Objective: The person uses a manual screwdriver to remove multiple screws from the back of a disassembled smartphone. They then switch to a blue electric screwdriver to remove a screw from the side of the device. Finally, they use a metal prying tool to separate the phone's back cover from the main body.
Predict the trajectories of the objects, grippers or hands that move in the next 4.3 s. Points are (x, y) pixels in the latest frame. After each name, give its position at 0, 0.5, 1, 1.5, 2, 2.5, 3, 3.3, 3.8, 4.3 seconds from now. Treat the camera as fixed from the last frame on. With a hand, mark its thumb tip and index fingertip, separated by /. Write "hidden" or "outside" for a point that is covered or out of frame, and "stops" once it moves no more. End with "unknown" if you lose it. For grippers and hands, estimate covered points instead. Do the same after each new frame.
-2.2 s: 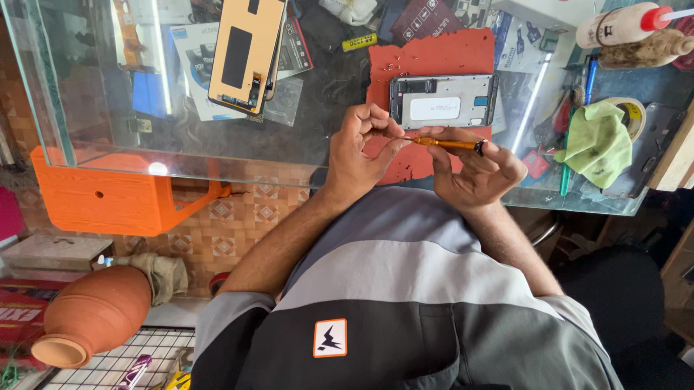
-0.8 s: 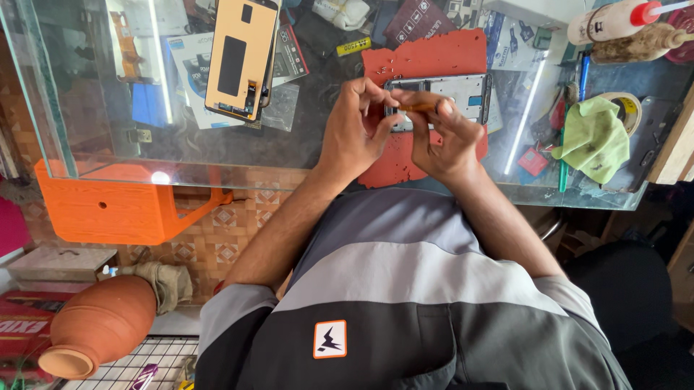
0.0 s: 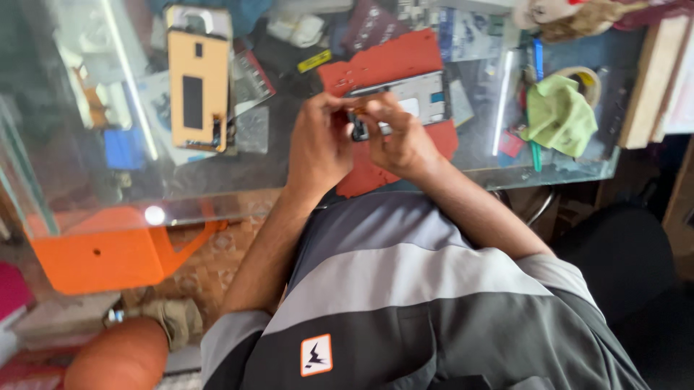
orange manual screwdriver: (362, 109) (319, 124) (380, 82) (398, 86) (399, 92) (383, 83) (412, 94) (470, 114) (464, 126) (457, 105)
left hand: (347, 123)/(335, 98) (325, 138)/(299, 125) (379, 121)/(365, 79) (381, 115)/(355, 77) (365, 88)/(360, 88) (370, 110)/(364, 111) (379, 116)/(367, 99) (401, 121)/(384, 102) (412, 125)/(392, 94) (415, 107)/(395, 82)
right hand: (371, 119)/(374, 104) (327, 147)/(319, 120) (365, 121)/(383, 83) (385, 99)/(401, 79) (376, 101)/(407, 75) (383, 95)/(390, 75) (404, 102)/(418, 87) (448, 119)/(511, 111) (444, 123)/(509, 130) (444, 106)/(492, 101)

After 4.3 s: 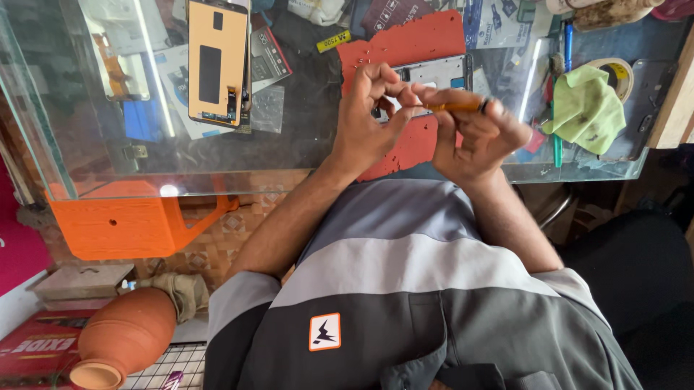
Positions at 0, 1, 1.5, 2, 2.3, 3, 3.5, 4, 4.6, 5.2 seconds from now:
orange manual screwdriver: (453, 106) (443, 74) (438, 70) (445, 69) (440, 71) (461, 64) (465, 118) (456, 115) (449, 111) (450, 107)
left hand: (415, 106)/(394, 81) (407, 94)/(411, 56) (343, 64)/(344, 54) (355, 71)/(347, 71) (388, 86)/(378, 84) (400, 100)/(384, 75) (420, 116)/(401, 91) (421, 115)/(403, 92) (407, 118)/(423, 78) (424, 117)/(414, 72)
right hand: (442, 107)/(487, 103) (437, 79)/(465, 73) (425, 80)/(459, 69) (421, 73)/(462, 64) (420, 79)/(461, 66) (444, 70)/(492, 56) (446, 115)/(503, 121) (444, 119)/(485, 113) (446, 116)/(470, 114) (425, 118)/(469, 111)

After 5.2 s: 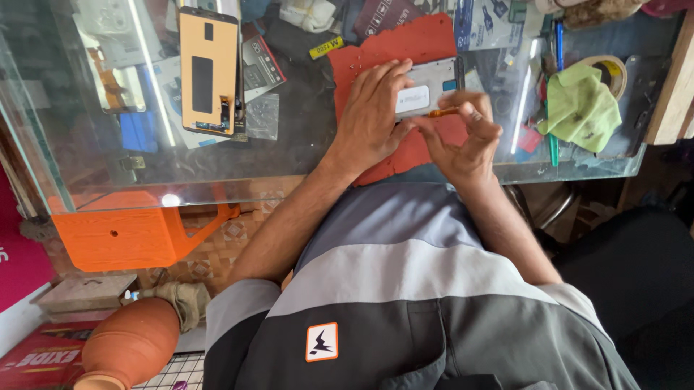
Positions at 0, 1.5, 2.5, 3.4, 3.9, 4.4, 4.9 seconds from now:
orange manual screwdriver: (445, 112) (432, 113) (654, 125) (518, 85) (479, 86) (465, 87) (433, 136)
bunch of keys: hidden (519, 139) (414, 186) hidden hidden hidden hidden
left hand: (420, 122)/(408, 78) (414, 121)/(405, 78) (403, 213)/(413, 186) (318, 199)/(318, 194) (317, 151)/(307, 147) (347, 94)/(329, 66) (328, 83)/(325, 79)
right hand: (421, 123)/(463, 115) (420, 114)/(447, 109) (679, 126)/(644, 117) (504, 93)/(510, 84) (475, 93)/(474, 89) (456, 90)/(510, 65) (422, 140)/(450, 134)

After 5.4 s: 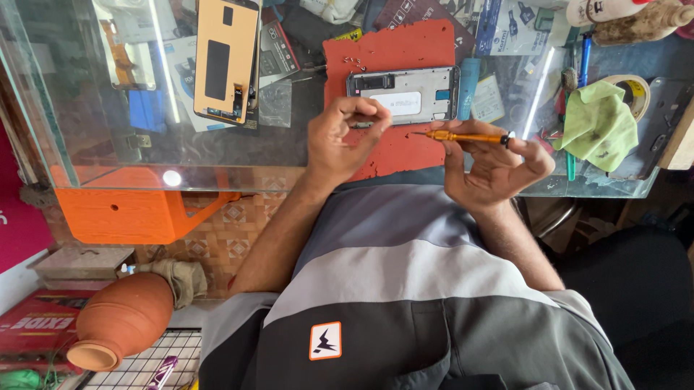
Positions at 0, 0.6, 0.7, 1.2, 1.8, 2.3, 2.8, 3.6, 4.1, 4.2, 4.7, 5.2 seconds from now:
orange manual screwdriver: (466, 136) (446, 151) (440, 161) (436, 160) (432, 82) (435, 74) (426, 73) (418, 64) (425, 68) (421, 64) (427, 67) (418, 66)
left hand: (384, 123)/(368, 109) (401, 137)/(380, 120) (401, 136)/(380, 121) (401, 134)/(383, 119) (385, 105)/(401, 51) (384, 103)/(398, 42) (382, 100)/(395, 50) (369, 55)/(370, 51) (383, 73)/(380, 70) (389, 78)/(384, 73) (374, 90)/(370, 84) (381, 95)/(370, 84)
right hand: (451, 140)/(504, 140) (430, 152)/(475, 156) (424, 153)/(465, 172) (423, 150)/(451, 164) (425, 88)/(450, 78) (429, 80)/(455, 73) (417, 73)/(449, 72) (413, 74)/(438, 57) (399, 72)/(446, 58) (416, 75)/(444, 59) (405, 67)/(448, 54) (408, 77)/(435, 67)

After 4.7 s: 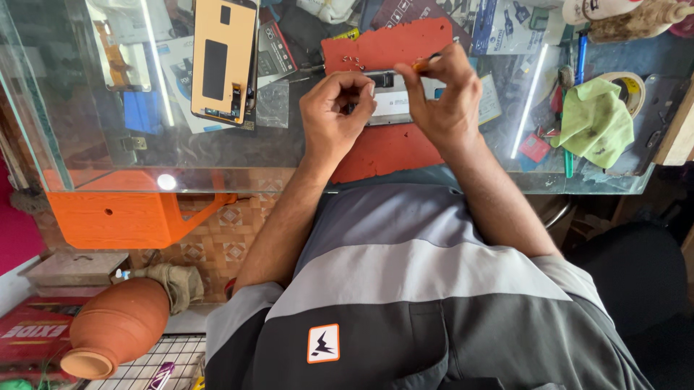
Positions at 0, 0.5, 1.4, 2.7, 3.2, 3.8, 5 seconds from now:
orange manual screwdriver: (424, 64) (414, 63) (453, 115) (456, 109) (451, 112) stops
left hand: (371, 87)/(366, 82) (378, 92)/(366, 82) (403, 118)/(382, 95) (403, 114)/(428, 79) (337, 45)/(343, 32) (343, 53)/(335, 54) (396, 85)/(389, 83)
right hand: (402, 64)/(444, 50) (405, 74)/(432, 63) (428, 114)/(487, 120) (449, 112)/(480, 114) (423, 112)/(473, 114) (430, 118)/(466, 110) (432, 108)/(472, 108)

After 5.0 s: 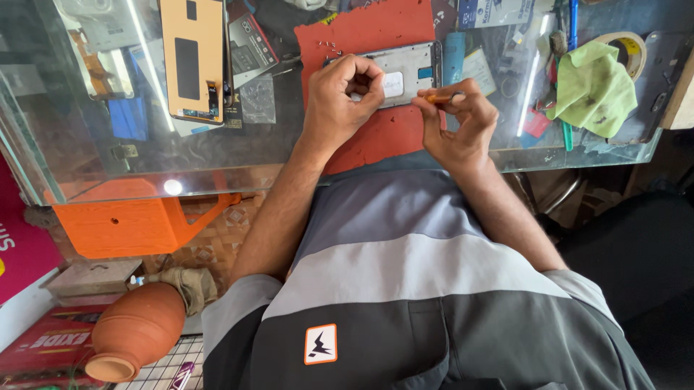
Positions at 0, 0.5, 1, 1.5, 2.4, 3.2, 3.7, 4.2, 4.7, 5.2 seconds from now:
orange manual screwdriver: (438, 97) (442, 97) (467, 116) (455, 113) (448, 111) (465, 91) (471, 97) (472, 86) (464, 89) (462, 97)
left hand: (382, 76)/(374, 74) (390, 83)/(379, 74) (413, 110)/(395, 88) (414, 108)/(396, 85) (414, 103)/(401, 76) (415, 103)/(431, 72) (427, 104)/(436, 67) (433, 105)/(431, 50) (433, 101)/(431, 47) (438, 103)/(430, 48)
right hand: (421, 97)/(460, 94) (426, 99)/(465, 96) (441, 112)/(502, 118) (436, 113)/(486, 122) (436, 111)/(473, 118) (454, 98)/(488, 92) (446, 93)/(492, 93) (454, 83)/(499, 73) (450, 96)/(482, 93) (433, 93)/(476, 99)

